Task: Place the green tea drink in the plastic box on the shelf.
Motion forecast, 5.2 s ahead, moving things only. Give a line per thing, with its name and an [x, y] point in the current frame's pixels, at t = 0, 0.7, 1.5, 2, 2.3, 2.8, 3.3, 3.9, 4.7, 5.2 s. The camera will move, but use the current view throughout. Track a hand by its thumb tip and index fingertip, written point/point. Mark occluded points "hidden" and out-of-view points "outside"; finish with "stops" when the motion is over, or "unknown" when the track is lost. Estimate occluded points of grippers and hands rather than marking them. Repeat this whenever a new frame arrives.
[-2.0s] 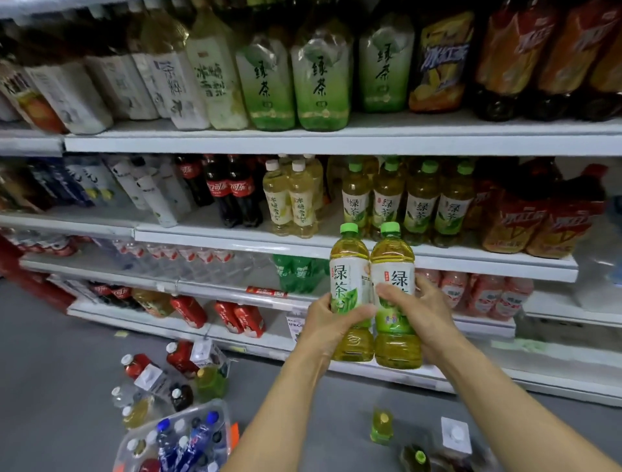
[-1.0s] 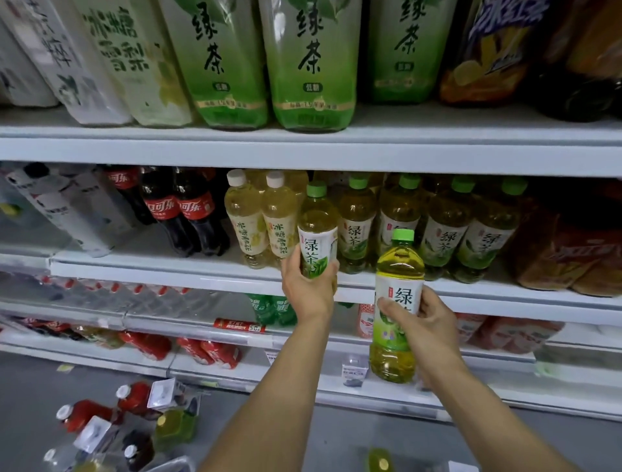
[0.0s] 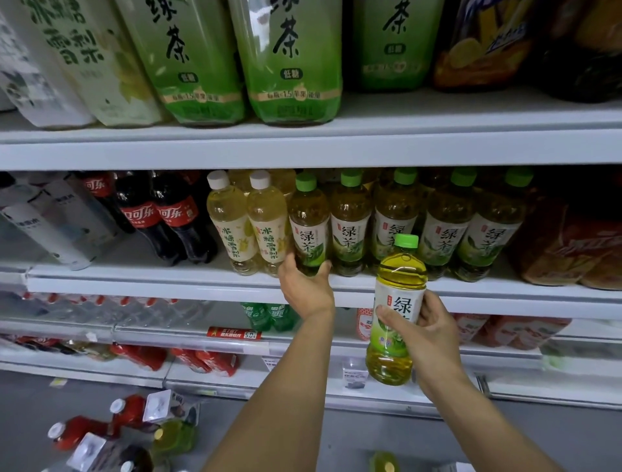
green tea bottle with green cap: [397, 309] [429, 296] [568, 249] [542, 241] [540, 240] [538, 238] [539, 238] [535, 238] [526, 230] [525, 226]
green tea bottle with green cap: [492, 226] [492, 226] [492, 226] [492, 226] [492, 226] [492, 226] [493, 222] [486, 228] [471, 226] [471, 226]
left hand: [329, 261]/[297, 250] [393, 286]/[396, 283] [526, 300]/[513, 262] [498, 283]/[483, 258] [477, 278]/[451, 251] [469, 278]/[444, 252] [500, 212]/[498, 224] [493, 209]/[483, 190] [489, 296]/[483, 265] [483, 297]/[477, 264]
right hand: [376, 311]/[396, 293] [412, 300]/[436, 280] [539, 259]/[578, 239] [521, 250]/[564, 237] [522, 252]/[559, 237] [518, 250]/[563, 240] [515, 254]/[554, 253] [512, 251]/[545, 253] [518, 275]/[521, 285] [502, 272]/[515, 286]

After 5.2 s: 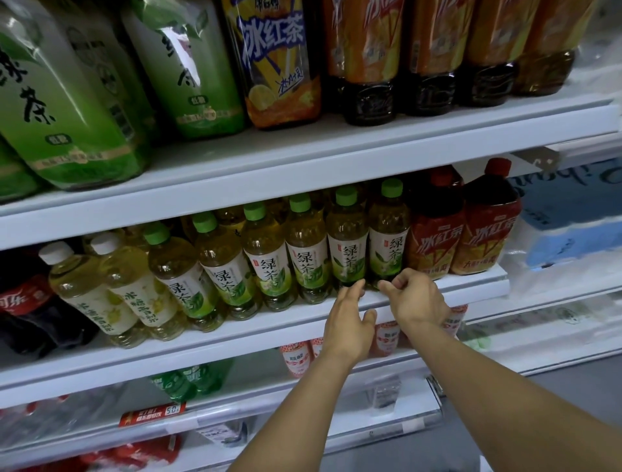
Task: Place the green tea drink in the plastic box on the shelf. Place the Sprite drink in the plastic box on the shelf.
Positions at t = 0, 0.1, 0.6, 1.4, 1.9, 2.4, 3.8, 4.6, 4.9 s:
left hand: [371, 308]/[361, 277] [372, 309]/[361, 277] [373, 338]/[360, 313] outside outside outside outside outside outside
right hand: [384, 279]/[396, 291] [383, 279]/[394, 290] [390, 321]/[398, 325] outside outside outside outside outside outside

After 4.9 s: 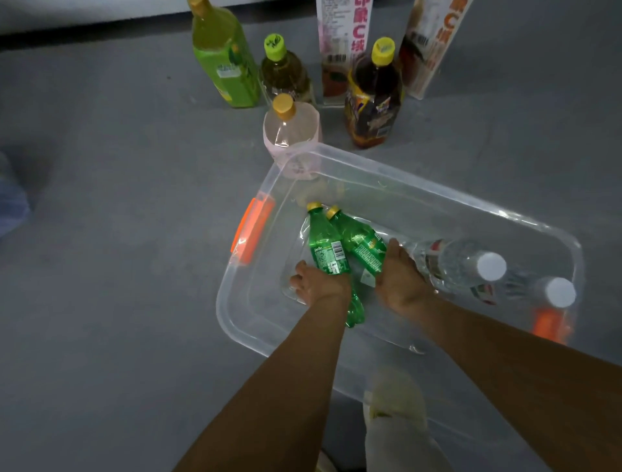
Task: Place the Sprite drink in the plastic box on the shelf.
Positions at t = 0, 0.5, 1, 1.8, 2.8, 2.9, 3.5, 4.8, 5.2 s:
green Sprite bottle with yellow cap: [364, 248] [363, 259] [375, 273] hidden hidden hidden hidden hidden hidden
left hand: [347, 277]/[302, 264] [355, 271]/[316, 264] [356, 277]/[324, 274] [267, 412]/[329, 303] unknown
right hand: [381, 281]/[393, 244] [355, 278]/[385, 261] [345, 287]/[386, 276] outside/[432, 291] unknown

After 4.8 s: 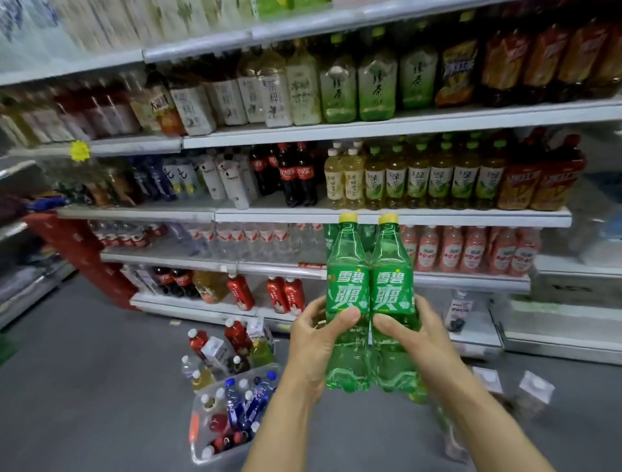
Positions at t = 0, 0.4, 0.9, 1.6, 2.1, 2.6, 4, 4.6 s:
green Sprite bottle with yellow cap: [348, 303] [341, 311] [355, 276] [365, 261] [367, 249] stops
green Sprite bottle with yellow cap: [393, 303] [379, 311] [382, 276] [382, 259] [384, 249] stops
left hand: [366, 315]/[345, 297] [349, 318]/[347, 314] [362, 287]/[355, 280] [373, 262]/[364, 261] [373, 250]/[357, 248] [375, 249]/[364, 237] [371, 260]/[372, 245] [381, 260]/[378, 247]
right hand: [375, 322]/[388, 293] [361, 322]/[375, 302] [366, 282]/[382, 271] [369, 262]/[380, 258] [376, 251]/[388, 253] [375, 250]/[386, 241] [376, 256]/[389, 246] [376, 256]/[384, 247]

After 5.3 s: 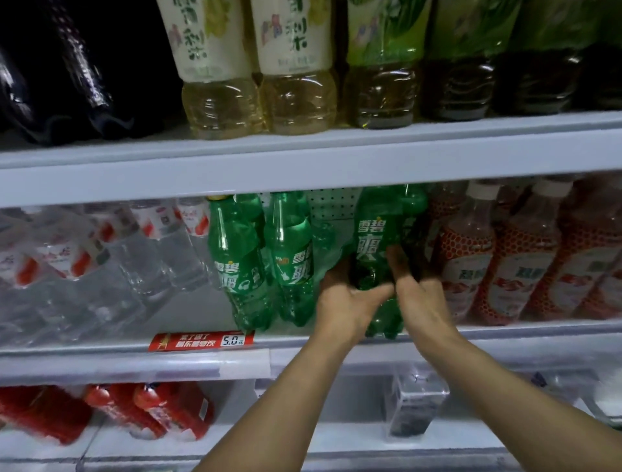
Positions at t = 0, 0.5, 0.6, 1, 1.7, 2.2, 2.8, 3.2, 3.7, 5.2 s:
green Sprite bottle with yellow cap: hidden hidden hidden hidden [355, 309] [355, 299] [389, 389] [372, 457] outside outside
green Sprite bottle with yellow cap: [379, 248] [380, 288] [380, 291] [363, 299] [316, 396] [283, 413] [303, 471] outside outside outside
left hand: [396, 280]/[373, 257] [393, 267]/[378, 266] [393, 264]/[376, 260] [386, 256]/[341, 252] [330, 373]/[328, 336] [302, 394]/[315, 363] [328, 434]/[334, 360] [330, 453]/[357, 385] [278, 430]/[322, 388] outside
right hand: [389, 246]/[392, 240] [408, 241]/[385, 260] [399, 248]/[371, 267] [374, 284]/[358, 288] [336, 274]/[359, 277] [337, 280]/[362, 271] [367, 377]/[396, 309] [360, 453]/[377, 347] [354, 468]/[351, 365] outside

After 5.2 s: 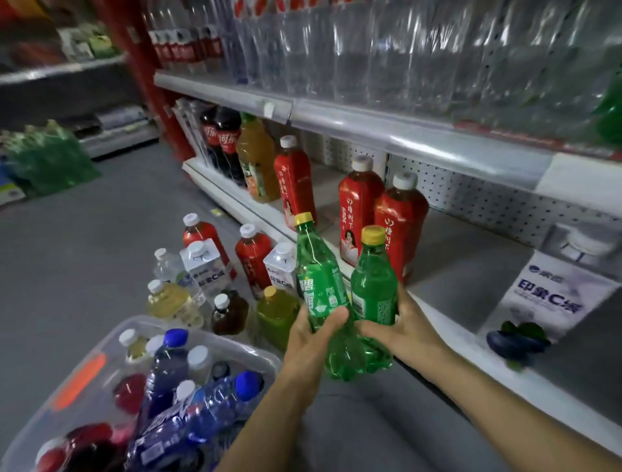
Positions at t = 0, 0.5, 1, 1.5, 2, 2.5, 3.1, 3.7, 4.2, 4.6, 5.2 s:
green Sprite bottle with yellow cap: [374, 297] [383, 347] [387, 360] [390, 360] [404, 349] [404, 349] hidden hidden hidden hidden hidden
green Sprite bottle with yellow cap: [325, 295] [343, 343] [345, 362] [344, 363] [364, 374] [364, 374] hidden hidden hidden hidden hidden
left hand: [349, 314]/[340, 297] [362, 375]/[341, 342] [365, 388]/[345, 358] [367, 389]/[337, 375] [423, 353]/[433, 360] outside outside outside outside outside outside
right hand: [356, 329]/[365, 285] [370, 373]/[380, 337] [375, 384]/[384, 352] [379, 386]/[396, 361] [446, 346]/[445, 361] outside outside outside outside outside outside

